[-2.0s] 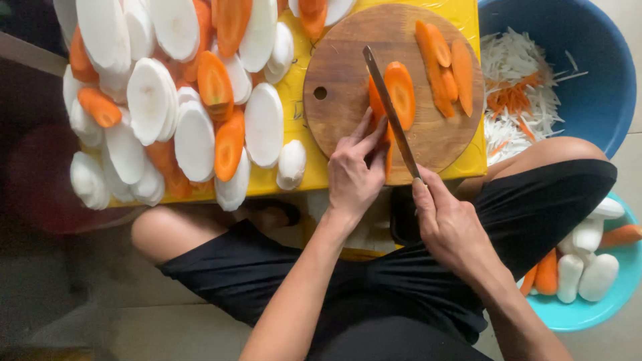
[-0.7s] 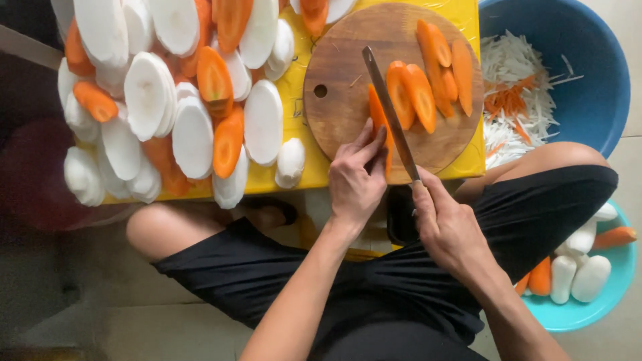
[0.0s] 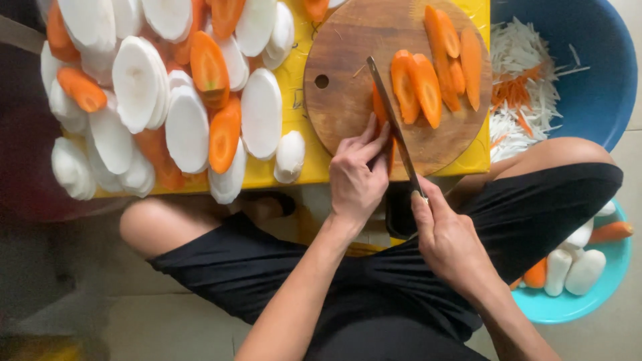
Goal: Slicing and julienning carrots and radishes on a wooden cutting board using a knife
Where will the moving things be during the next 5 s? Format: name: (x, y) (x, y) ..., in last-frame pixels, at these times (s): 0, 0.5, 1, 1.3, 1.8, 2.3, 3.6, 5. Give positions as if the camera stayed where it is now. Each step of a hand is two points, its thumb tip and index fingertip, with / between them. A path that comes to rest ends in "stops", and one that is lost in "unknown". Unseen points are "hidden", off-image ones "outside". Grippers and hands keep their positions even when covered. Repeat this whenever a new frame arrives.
kitchen knife with wooden handle: (404, 152) (414, 147) (461, 172) (458, 169) (460, 171) (443, 176) (314, 204) (428, 137)
partly sliced carrot tail piece: (385, 125) (387, 127) (388, 161) (388, 161) (388, 161) (388, 161) (388, 161) (402, 100)
stack of long oval carrot slices: (415, 88) (415, 88) (416, 91) (419, 92) (413, 91) (404, 87) (259, 120) (257, 120)
left hand: (382, 149)/(391, 123) (390, 146)/(390, 123) (412, 107)/(384, 85) (410, 113)/(384, 67) (412, 86)/(382, 69) (434, 95)/(398, 78) (278, 147)/(269, 134) (400, 133)/(405, 111)
right hand: (417, 201)/(413, 176) (424, 182)/(413, 163) (472, 213)/(452, 197) (470, 211)/(456, 192) (471, 210)/(452, 199) (453, 203)/(443, 227) (329, 210)/(340, 260) (439, 183)/(428, 157)

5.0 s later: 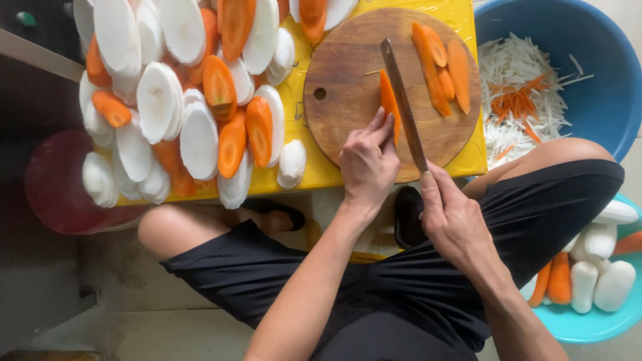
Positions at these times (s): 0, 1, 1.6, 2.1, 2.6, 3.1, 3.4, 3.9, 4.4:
kitchen knife with wooden handle: (413, 137) (408, 140) (411, 131) (403, 134) (402, 134) (403, 144) (404, 150) (403, 140) (400, 148)
partly sliced carrot tail piece: (389, 105) (388, 108) (386, 115) (386, 118) (387, 120) (387, 121) (386, 119) (385, 123) (384, 128)
left hand: (391, 137)/(394, 116) (387, 139)/(393, 115) (386, 138)/(389, 119) (387, 139)/(388, 120) (387, 139)/(388, 119) (385, 140)/(388, 119) (385, 141)/(388, 119) (385, 141)/(388, 125) (383, 145)/(385, 126)
right hand: (426, 179)/(416, 157) (424, 180)/(417, 168) (420, 166)/(412, 153) (415, 177)/(407, 157) (416, 176)/(407, 158) (416, 186)/(407, 166) (415, 190)/(408, 171) (415, 174)/(406, 160) (414, 191)/(406, 172)

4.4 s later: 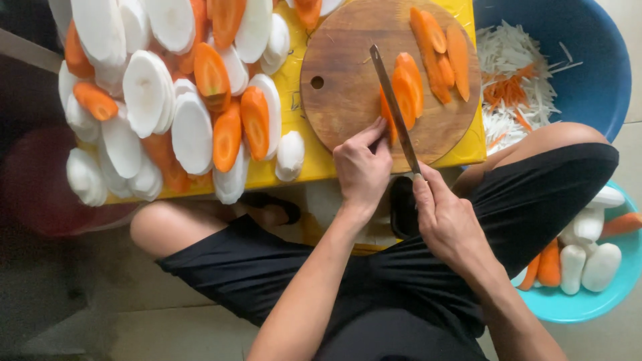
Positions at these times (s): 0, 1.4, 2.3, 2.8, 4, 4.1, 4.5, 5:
kitchen knife with wooden handle: (404, 138) (406, 160) (446, 175) (442, 187) (423, 178) (416, 173) (322, 137) (329, 129)
partly sliced carrot tail piece: (387, 118) (386, 127) (391, 123) (385, 117) (372, 25) stops
stack of small oval carrot slices: (406, 88) (406, 88) (406, 88) (406, 88) (408, 68) (394, 62) (281, 23) (255, 8)
left hand: (385, 136)/(387, 116) (383, 134)/(385, 120) (394, 126)/(385, 112) (388, 131)/(384, 113) (418, 89)/(416, 64) (404, 87)/(400, 55) (293, 62)/(294, 16) (266, 36)/(272, 1)
right hand: (419, 182)/(410, 162) (420, 200)/(409, 183) (460, 203)/(436, 199) (458, 212)/(435, 224) (436, 187)/(417, 235) (428, 185)/(412, 232) (338, 142)/(338, 194) (349, 143)/(333, 164)

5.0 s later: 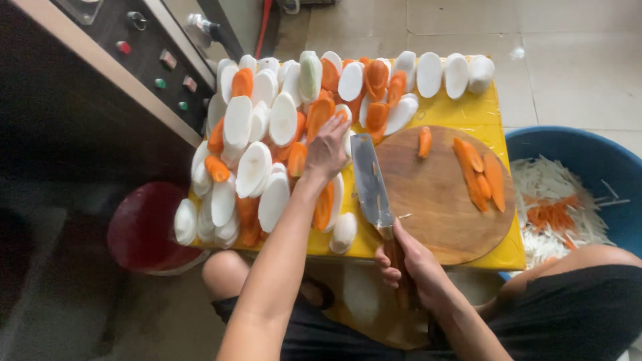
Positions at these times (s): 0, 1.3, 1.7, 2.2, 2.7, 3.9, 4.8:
kitchen knife with wooden handle: (380, 213) outside outside outside stops
left hand: (342, 140)/(352, 120) (482, 207)/(482, 202) (479, 203)/(474, 196) (474, 203)/(471, 201) (475, 200)/(467, 208) outside outside
right hand: (396, 226)/(379, 242) outside outside outside outside outside outside

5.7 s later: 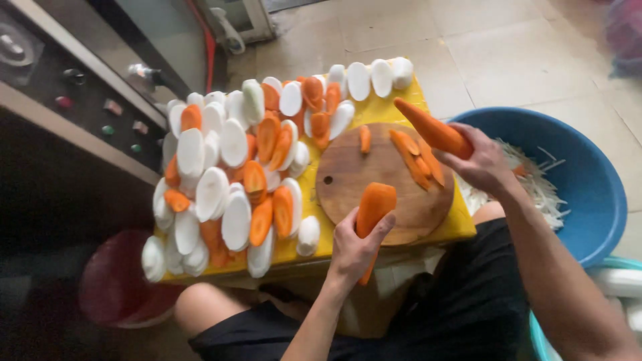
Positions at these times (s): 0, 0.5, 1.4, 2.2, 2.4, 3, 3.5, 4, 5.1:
kitchen knife with wooden handle: hidden hidden outside outside outside (408, 186) (407, 197) (415, 218) (410, 203)
thick peeled carrot: (372, 223) (350, 219) (381, 210) (381, 190) (380, 187) (385, 198) (389, 194) stops
long tapered peeled carrot: (436, 130) (412, 111) (431, 117) stops
left hand: (392, 218)/(374, 232) (356, 195)/(350, 204) (382, 195)/(365, 177) (385, 171)/(368, 155) (382, 174)/(371, 159) (390, 179)/(377, 163) (392, 178)/(379, 168) stops
right hand: (439, 156)/(446, 131) (418, 125)/(425, 99) outside unknown

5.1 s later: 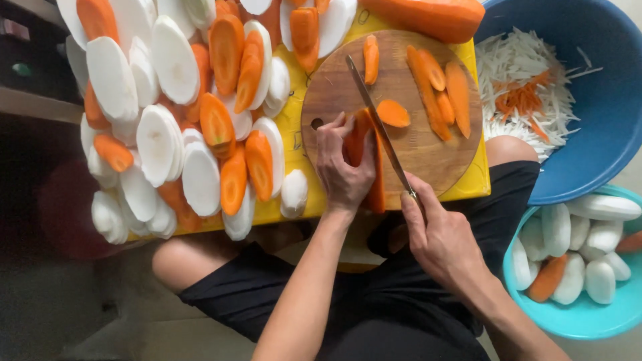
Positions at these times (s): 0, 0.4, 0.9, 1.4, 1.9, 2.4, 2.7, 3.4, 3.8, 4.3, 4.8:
kitchen knife with wooden handle: (393, 158) (395, 165) (380, 136) (382, 154) (393, 159) (406, 188) (384, 149) (409, 193) (388, 161) (396, 158) (393, 163)
left hand: (372, 132)/(355, 124) (371, 132)/(354, 121) (371, 133)/(356, 125) (370, 132)/(354, 123) (370, 136)/(352, 124) (366, 136)/(353, 125) (366, 135)/(353, 125) (373, 147)/(357, 127) (376, 145)/(358, 126) stops
right hand: (406, 201)/(401, 175) (410, 210)/(404, 182) (393, 180)/(387, 159) (396, 194)/(389, 174) (409, 203)/(403, 178) (422, 234)/(416, 200) (398, 191)/(395, 169) (423, 239)/(418, 211) (401, 201)/(395, 180) (410, 203)/(404, 179) (408, 205)/(403, 180)

